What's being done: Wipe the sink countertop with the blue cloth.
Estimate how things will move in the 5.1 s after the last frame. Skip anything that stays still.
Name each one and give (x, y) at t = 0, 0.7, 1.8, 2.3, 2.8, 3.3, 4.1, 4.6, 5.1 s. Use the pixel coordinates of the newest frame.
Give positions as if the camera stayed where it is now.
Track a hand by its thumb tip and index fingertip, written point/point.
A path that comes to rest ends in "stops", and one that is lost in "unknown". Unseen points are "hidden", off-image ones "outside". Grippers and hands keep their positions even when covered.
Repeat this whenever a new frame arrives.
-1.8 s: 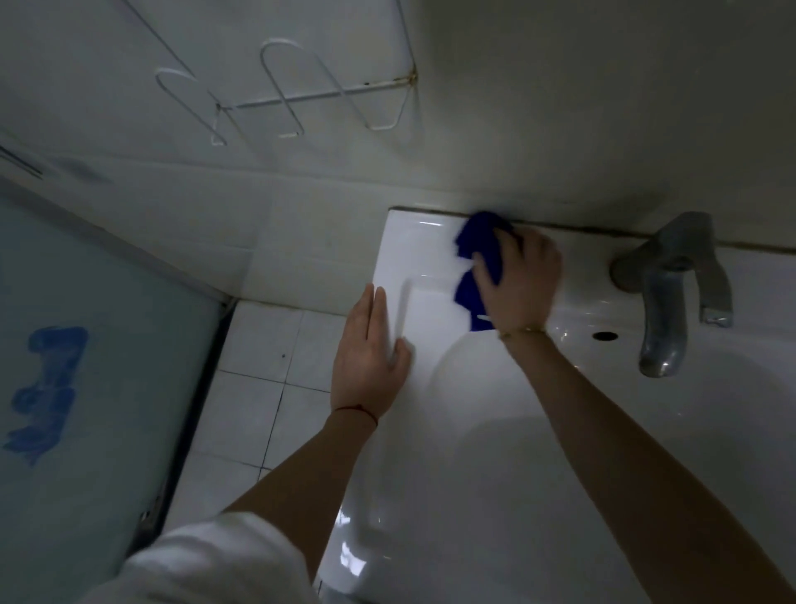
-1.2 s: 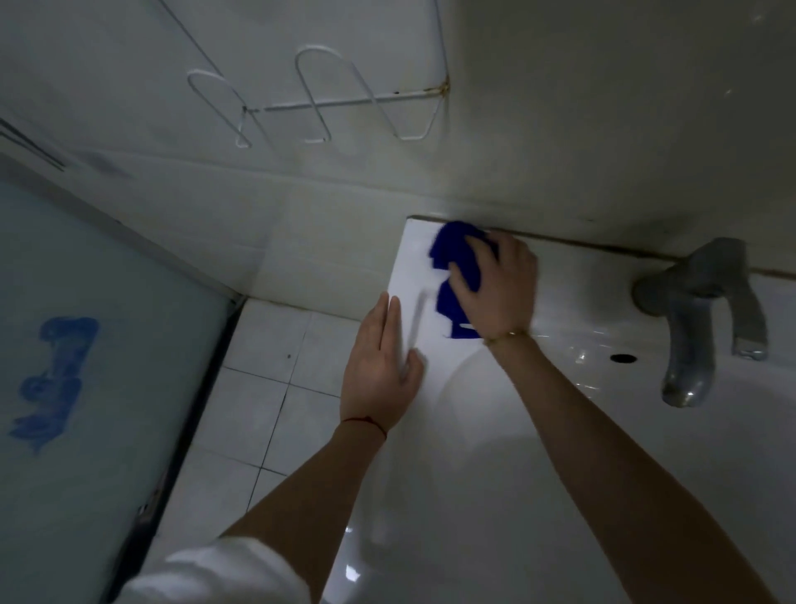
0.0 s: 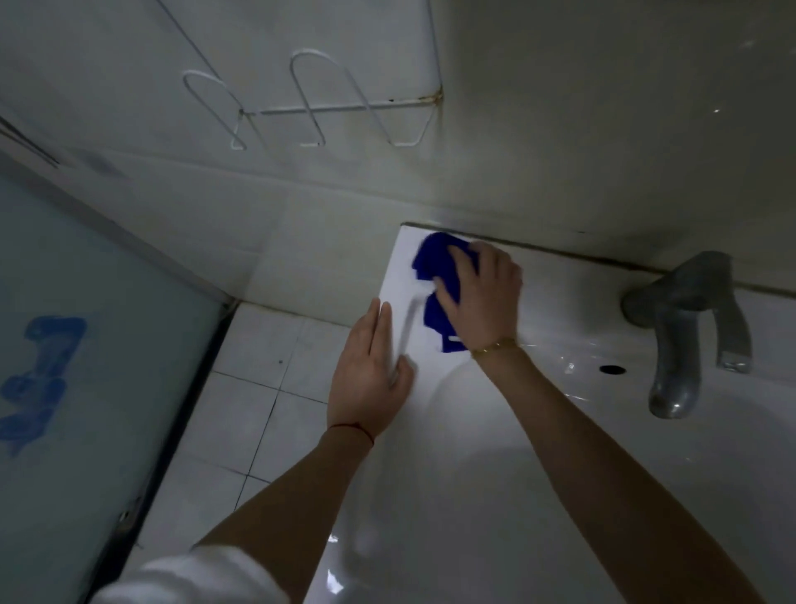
blue cloth: (445, 284) (466, 291) (412, 286) (425, 355) (415, 395) (411, 440) (318, 531) (334, 519) (326, 509)
left hand: (402, 353)/(378, 305) (402, 355)/(380, 306) (402, 355)/(379, 307) (382, 393)/(369, 346) (372, 406)/(367, 360) (377, 409)/(367, 360) (367, 420)/(388, 406) (367, 421)/(390, 405) (364, 373)/(400, 350)
right hand: (445, 280)/(463, 255) (465, 287)/(480, 259) (408, 288)/(419, 257) (421, 348)/(437, 321) (410, 388)/(424, 357) (397, 422)/(408, 391) (299, 538)/(363, 517) (300, 512)/(360, 516) (300, 502)/(359, 490)

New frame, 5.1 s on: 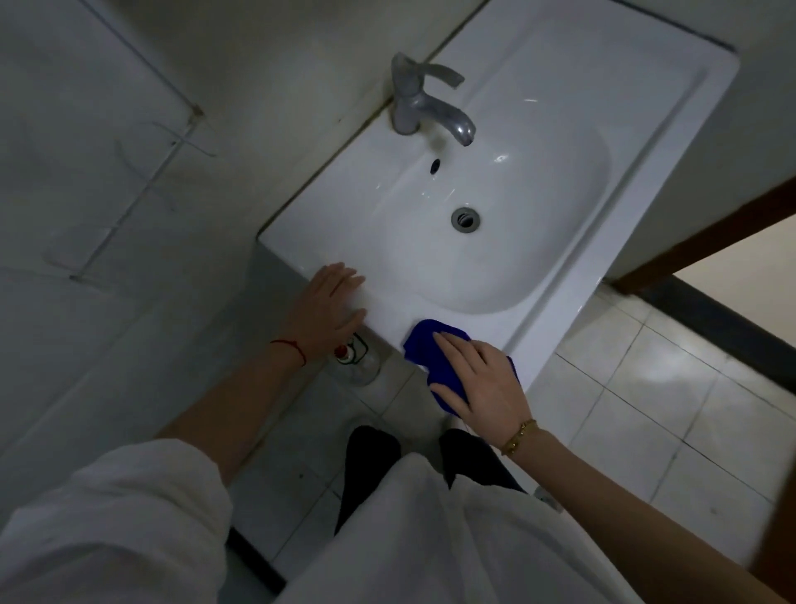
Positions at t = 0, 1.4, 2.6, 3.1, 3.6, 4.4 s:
blue cloth: (444, 361) (315, 258) (464, 382) (510, 365) (516, 348) (561, 299)
left hand: (361, 307)/(356, 278) (290, 268)/(293, 232) (383, 309)/(363, 284) (439, 335)/(400, 312) (435, 332)/(397, 312) (471, 336)/(444, 315)
right hand: (433, 377)/(441, 334) (295, 276)/(315, 242) (458, 383)/(468, 350) (508, 359)/(502, 340) (514, 346)/(509, 326) (574, 308)/(547, 284)

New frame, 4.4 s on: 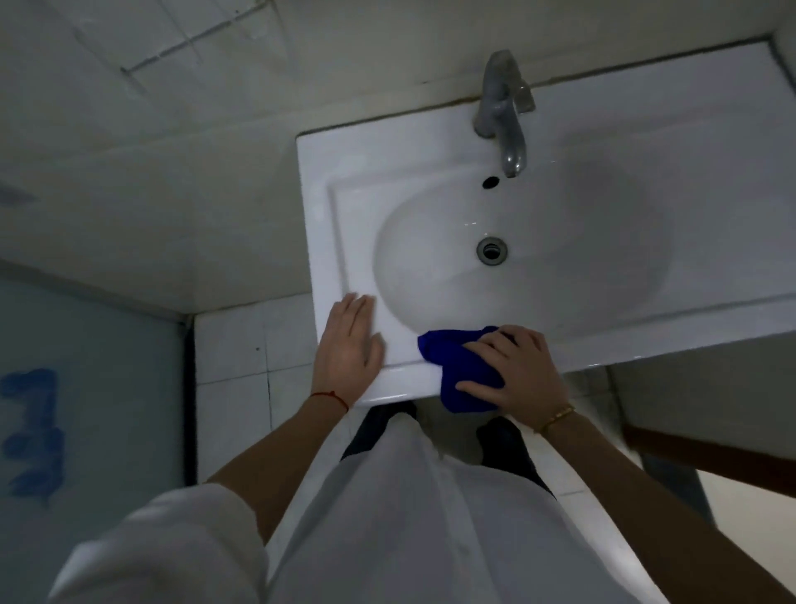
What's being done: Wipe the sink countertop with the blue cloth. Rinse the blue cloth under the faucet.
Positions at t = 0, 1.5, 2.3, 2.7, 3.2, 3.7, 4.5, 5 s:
blue cloth: (464, 366) (630, 336) (539, 352) (532, 251) (534, 214) (529, 217) (508, 212) (497, 219)
left hand: (371, 333)/(365, 300) (477, 358)/(451, 354) (462, 334)/(444, 318) (459, 223)/(449, 200) (525, 108)/(516, 108) (514, 112)/(505, 108) (478, 178)/(465, 180) (480, 199)/(486, 204)
right hand: (460, 380)/(471, 347) (640, 337)/(645, 318) (540, 349)/(535, 330) (534, 251)/(538, 245) (532, 208)/(537, 206) (527, 209)/(532, 207) (503, 210)/(510, 205) (506, 200)/(507, 193)

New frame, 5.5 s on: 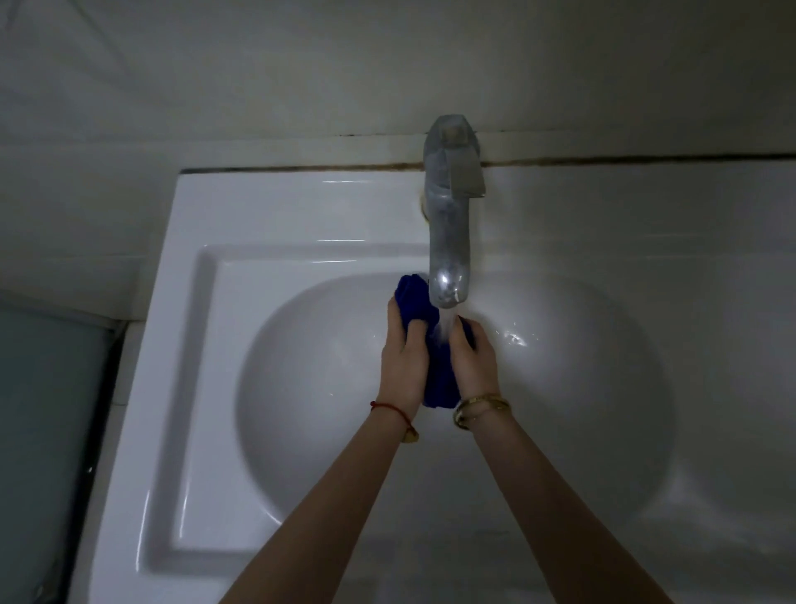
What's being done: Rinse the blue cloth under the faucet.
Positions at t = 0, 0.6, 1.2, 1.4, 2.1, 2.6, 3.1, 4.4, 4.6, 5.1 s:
blue cloth: (433, 342) (433, 343) (439, 347) (431, 347) (428, 343) (437, 346) (448, 346) (444, 335) (438, 335) (444, 342)
left hand: (421, 319)/(415, 280) (412, 304)/(421, 339) (428, 325)/(416, 293) (423, 309)/(422, 325) (410, 317)/(420, 345) (420, 293)/(421, 331) (444, 313)/(442, 338) (429, 315)/(426, 336) (421, 319)/(421, 340) (429, 316)/(429, 327)
right hand: (447, 311)/(443, 318) (446, 311)/(442, 346) (450, 310)/(447, 318) (431, 328)/(447, 303) (437, 321)/(449, 347) (450, 320)/(435, 337) (458, 308)/(452, 331) (455, 304)/(456, 338) (453, 321)/(454, 342) (459, 307)/(457, 321)

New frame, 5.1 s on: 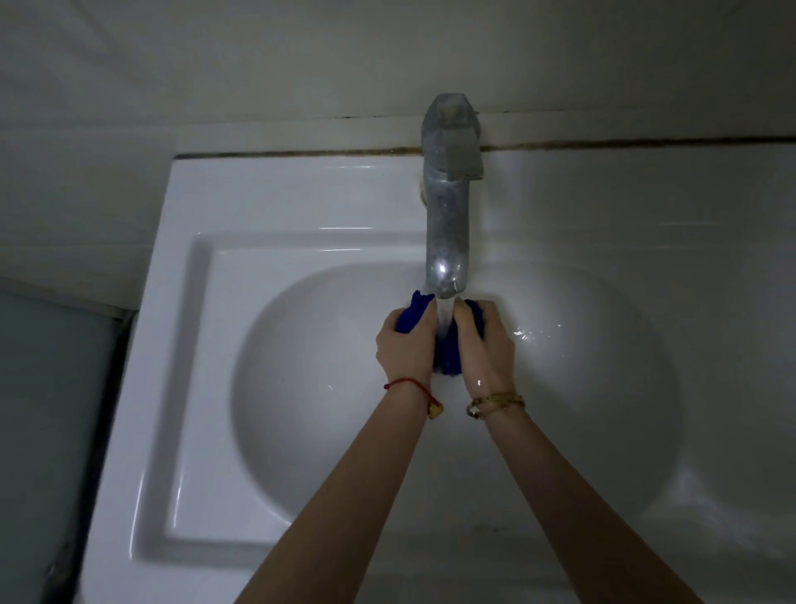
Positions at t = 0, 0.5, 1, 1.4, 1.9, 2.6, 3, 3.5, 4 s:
blue cloth: (444, 334) (435, 322) (450, 339) (438, 343) (434, 350) (436, 326) (436, 327) (439, 337) (438, 337)
left hand: (429, 307)/(429, 319) (422, 302)/(425, 331) (428, 304)/(434, 312) (430, 316)/(432, 331) (417, 331)/(417, 352) (426, 302)/(433, 318) (419, 310)/(421, 334) (424, 305)/(423, 342) (417, 321)/(422, 345)
right hand: (459, 297)/(457, 312) (455, 311)/(456, 337) (455, 307)/(459, 324) (450, 312)/(444, 345) (447, 330)/(449, 353) (447, 308)/(448, 324) (458, 316)/(454, 336) (441, 302)/(449, 333) (458, 324)/(455, 344)

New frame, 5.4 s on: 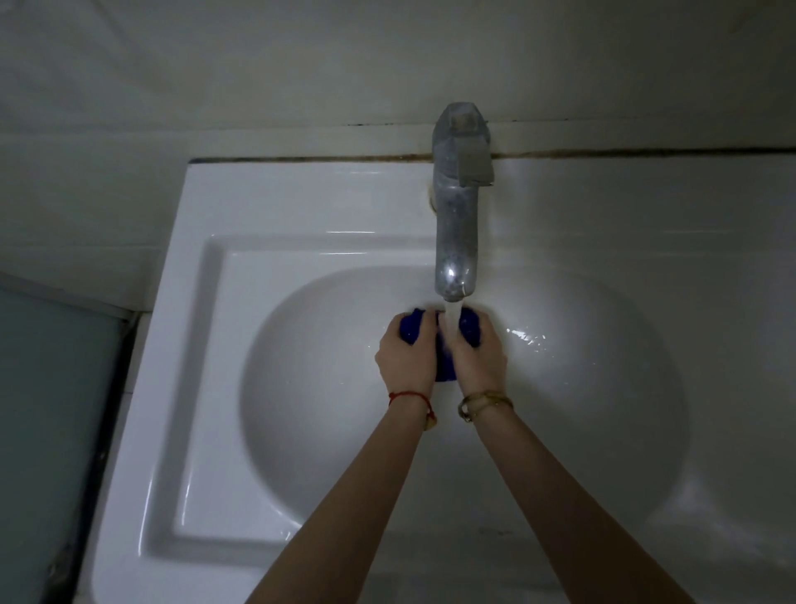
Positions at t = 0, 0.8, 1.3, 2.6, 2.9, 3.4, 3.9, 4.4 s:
blue cloth: (442, 340) (437, 343) (442, 344) (453, 351) (451, 352) (444, 349) (430, 347) (441, 346)
metal faucet lever handle: (473, 152) (473, 152) (473, 152) (472, 157) (472, 174) stops
left hand: (426, 310)/(429, 323) (415, 317)/(422, 343) (430, 321)/(427, 351) (432, 315)/(433, 334) (432, 314)/(433, 337) (439, 312)/(432, 350) (415, 327)/(411, 352) (419, 317)/(425, 338)
right hand: (444, 320)/(450, 315) (448, 320)/(453, 335) (449, 315)/(454, 339) (491, 222)/(481, 181) (522, 266)/(531, 220) (455, 308)/(450, 335) (444, 333)/(441, 358) (452, 321)/(449, 330)

